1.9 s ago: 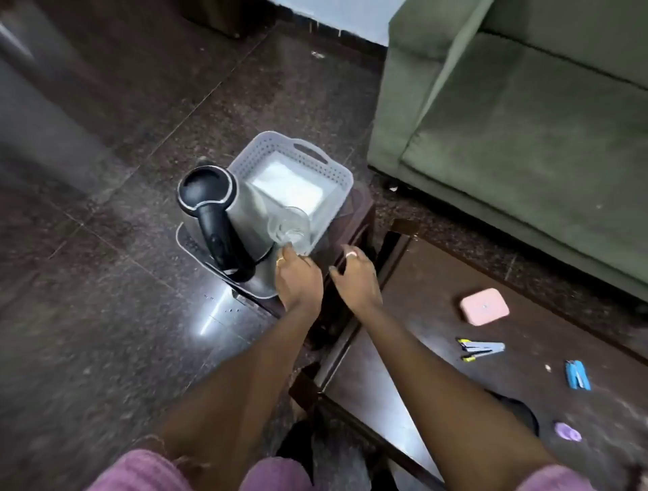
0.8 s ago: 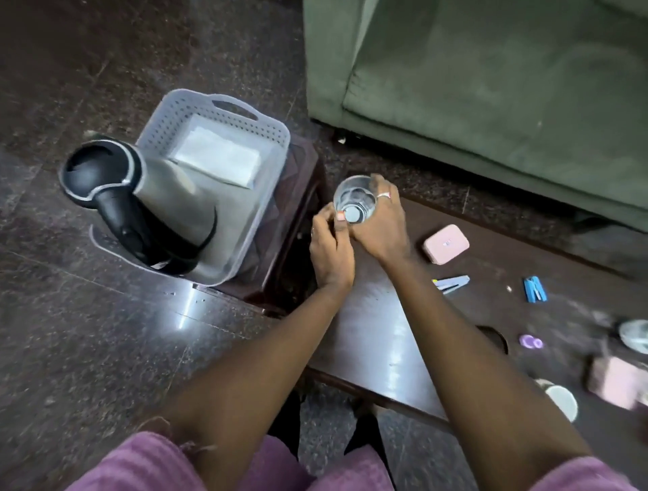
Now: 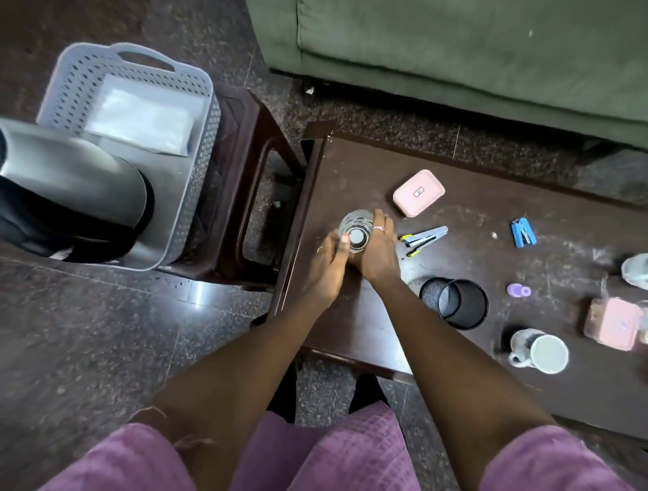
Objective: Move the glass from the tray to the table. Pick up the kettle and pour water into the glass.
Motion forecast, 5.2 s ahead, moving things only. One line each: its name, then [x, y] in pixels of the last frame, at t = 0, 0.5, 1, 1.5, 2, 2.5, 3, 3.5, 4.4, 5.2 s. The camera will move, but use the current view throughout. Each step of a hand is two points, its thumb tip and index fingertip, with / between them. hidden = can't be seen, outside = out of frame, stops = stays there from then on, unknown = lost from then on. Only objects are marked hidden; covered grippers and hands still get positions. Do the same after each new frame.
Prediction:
steel kettle with black handle: [66, 192] [66, 192] [57, 177] [71, 175] [59, 129] [443, 194] [470, 240] [451, 242] stops
left hand: [346, 235]/[352, 233] [240, 248]/[250, 238] [81, 275]/[63, 256] [88, 261]/[47, 248] [92, 255]/[50, 235] [304, 242]/[283, 204] [371, 261]/[348, 206] [367, 260]/[347, 212] stops
right hand: [341, 249]/[375, 209] [266, 240]/[280, 207] [5, 262]/[42, 238] [41, 248]/[52, 226] [48, 223]/[34, 196] [517, 267]/[532, 245] [512, 259]/[532, 246] [440, 264]/[477, 244] [427, 260]/[461, 235] [435, 261]/[468, 235]

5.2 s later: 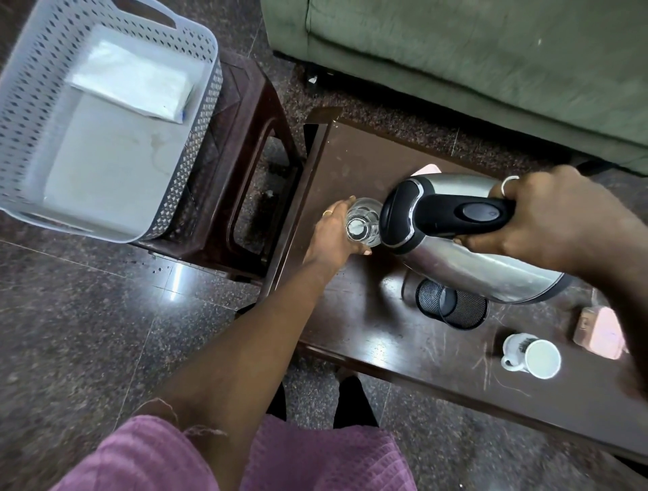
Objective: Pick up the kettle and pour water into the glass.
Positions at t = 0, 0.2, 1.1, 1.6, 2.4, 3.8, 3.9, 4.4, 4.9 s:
right hand: [458, 247]/[493, 223] [463, 248]/[501, 226] [462, 246]/[505, 222] [461, 244]/[500, 222] [462, 245]/[500, 222] [450, 237]/[477, 211] [451, 237]/[476, 209] [452, 239]/[480, 212] [448, 243]/[477, 217]

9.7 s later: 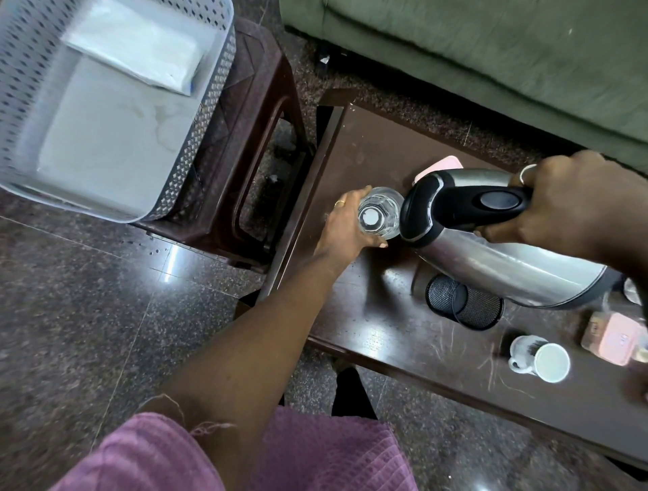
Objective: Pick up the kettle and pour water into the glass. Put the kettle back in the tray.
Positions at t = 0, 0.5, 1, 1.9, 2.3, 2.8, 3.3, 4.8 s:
steel kettle with black handle: [493, 236] [491, 236] [489, 237] [495, 231] hidden hidden hidden outside

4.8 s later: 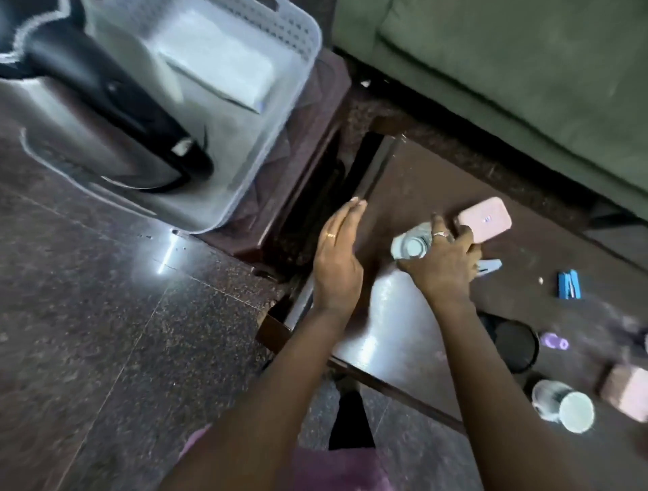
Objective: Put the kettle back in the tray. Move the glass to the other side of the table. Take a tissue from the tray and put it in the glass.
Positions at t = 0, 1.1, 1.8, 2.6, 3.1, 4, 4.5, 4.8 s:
clear drinking glass: [416, 243] [608, 267] [599, 265] [576, 258] [576, 260] [593, 269] stops
small blue stapler: [569, 284] [569, 284] [536, 296] [530, 297] stops
blue-zip bag of tissues: [216, 59] [216, 59] [216, 59] [216, 59] [216, 59] [216, 59] [216, 59] [209, 44]
left hand: [338, 238]/[352, 200] [545, 260]/[567, 239] [530, 303]/[535, 282] [587, 294]/[577, 248] [586, 294]/[576, 251] [420, 118]/[425, 92] [243, 82]/[224, 87] [242, 70]/[232, 83]
right hand: [397, 258]/[436, 216] [611, 289]/outside [604, 283]/outside [580, 277]/[623, 239] [580, 279]/[621, 239] [425, 113]/[435, 87] [274, 50]/[273, 44] [262, 62]/[272, 63]

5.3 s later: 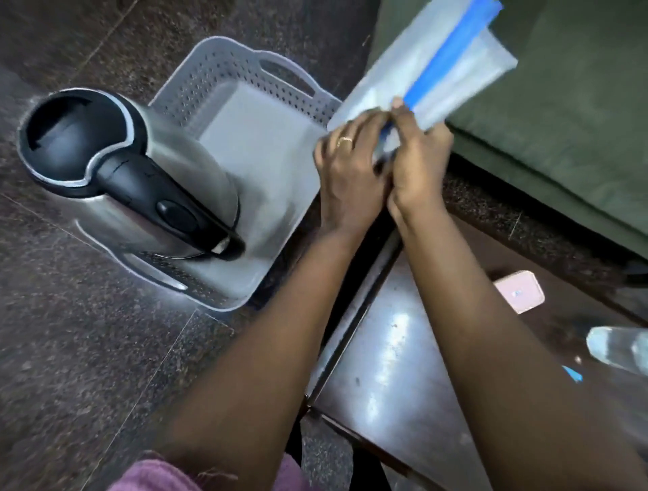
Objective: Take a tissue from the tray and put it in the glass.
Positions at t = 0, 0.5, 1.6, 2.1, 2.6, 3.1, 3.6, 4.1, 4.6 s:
blue-zip bag of tissues: [430, 71] [508, 262] [468, 325] [450, 302] [460, 276] [513, 271] [510, 290] [493, 300] [494, 291]
left hand: [393, 140]/[379, 116] [484, 301]/[481, 288] [456, 289]/[464, 288] [436, 259]/[446, 257] [510, 250]/[472, 214] [502, 266]/[508, 253] [508, 270]/[514, 253] [495, 276]/[503, 257] [491, 265]/[498, 247]
right hand: [388, 105]/[389, 107] [525, 276]/[508, 268] [480, 292]/[473, 286] [558, 302]/[548, 303] [504, 279]/[497, 281] [579, 309]/[593, 281] [511, 327]/[497, 316] [494, 297]/[481, 279] [479, 277]/[466, 272]

